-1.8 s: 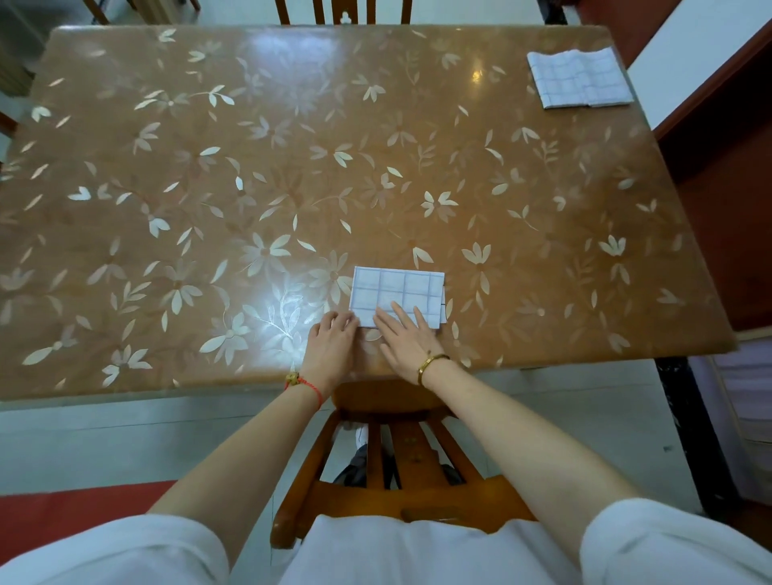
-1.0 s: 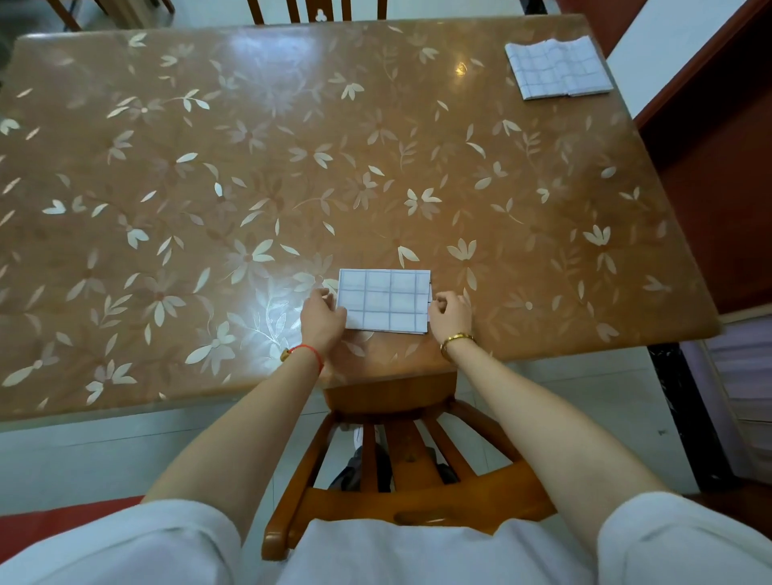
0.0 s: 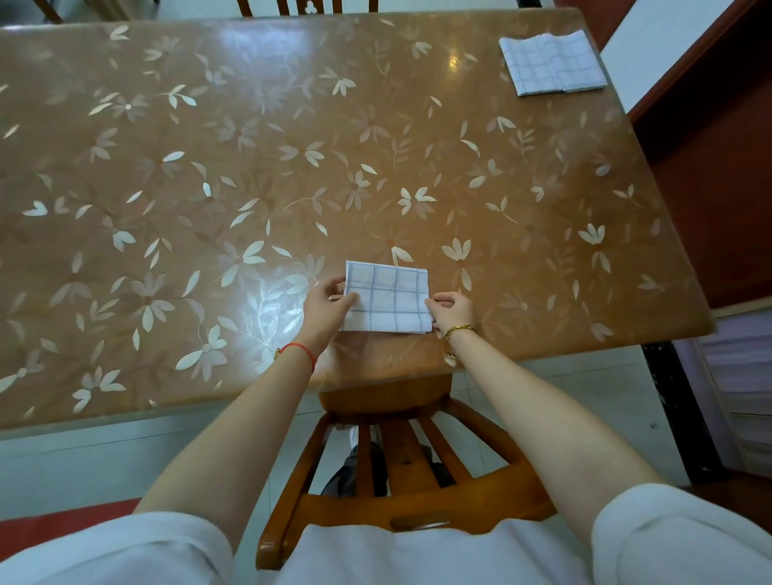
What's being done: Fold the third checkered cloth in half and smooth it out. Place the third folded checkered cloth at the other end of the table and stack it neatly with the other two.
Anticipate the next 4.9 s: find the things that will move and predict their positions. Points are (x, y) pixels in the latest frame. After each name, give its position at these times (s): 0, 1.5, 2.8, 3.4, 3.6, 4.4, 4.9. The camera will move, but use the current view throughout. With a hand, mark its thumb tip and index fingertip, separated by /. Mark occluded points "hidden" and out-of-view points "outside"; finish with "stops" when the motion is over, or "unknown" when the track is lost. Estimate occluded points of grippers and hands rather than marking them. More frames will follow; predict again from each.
folded white checkered cloth: (386, 298) outside outside outside outside outside outside
left hand: (353, 296)/(351, 279) outside outside outside outside outside outside
right hand: (425, 303)/(431, 300) outside outside outside outside outside outside

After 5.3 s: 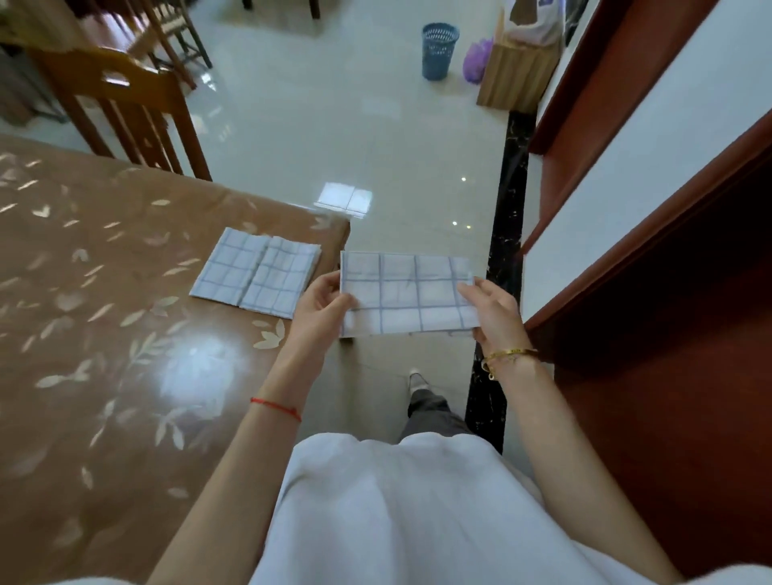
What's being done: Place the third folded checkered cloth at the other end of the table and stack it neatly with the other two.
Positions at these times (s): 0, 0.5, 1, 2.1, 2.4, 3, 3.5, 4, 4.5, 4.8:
folded white checkered cloth: (408, 294) (370, 192) (293, 208) (167, 238) (175, 252) stops
left hand: (353, 303)/(355, 275) (335, 219)/(318, 200) (269, 240)/(244, 233) (156, 267)/(129, 270) (163, 284)/(141, 284) (164, 286)/(139, 283) (177, 291)/(170, 300) (197, 294)/(190, 295) (200, 298)/(192, 302) (225, 301)/(219, 308)
right hand: (455, 286)/(446, 287) (406, 166)/(402, 165) (320, 174)/(316, 173) (189, 208)/(181, 205) (195, 218)/(193, 218) (199, 223)/(200, 224) (228, 219)/(232, 220) (237, 228)/(236, 228) (238, 222)/(240, 223) (258, 222)/(260, 223)

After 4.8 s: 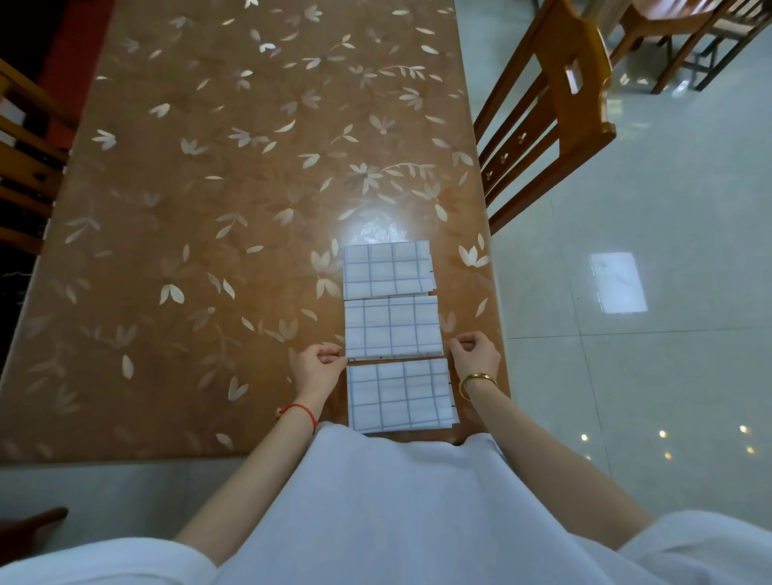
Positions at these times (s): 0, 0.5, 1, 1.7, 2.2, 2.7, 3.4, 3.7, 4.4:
left hand: (344, 356)/(337, 351) (348, 386)/(344, 377) (344, 380)/(343, 371) (344, 360)/(341, 350) (331, 336)/(329, 322) (349, 311)/(349, 285) (348, 333)/(342, 313) (336, 361)/(337, 339) (337, 382)/(339, 361)
right hand: (456, 341)/(458, 340) (448, 372)/(450, 370) (449, 367)/(450, 364) (444, 356)/(443, 347) (450, 320)/(449, 315) (441, 298)/(433, 280) (453, 332)/(440, 320) (470, 355)/(458, 342) (466, 374)/(454, 365)

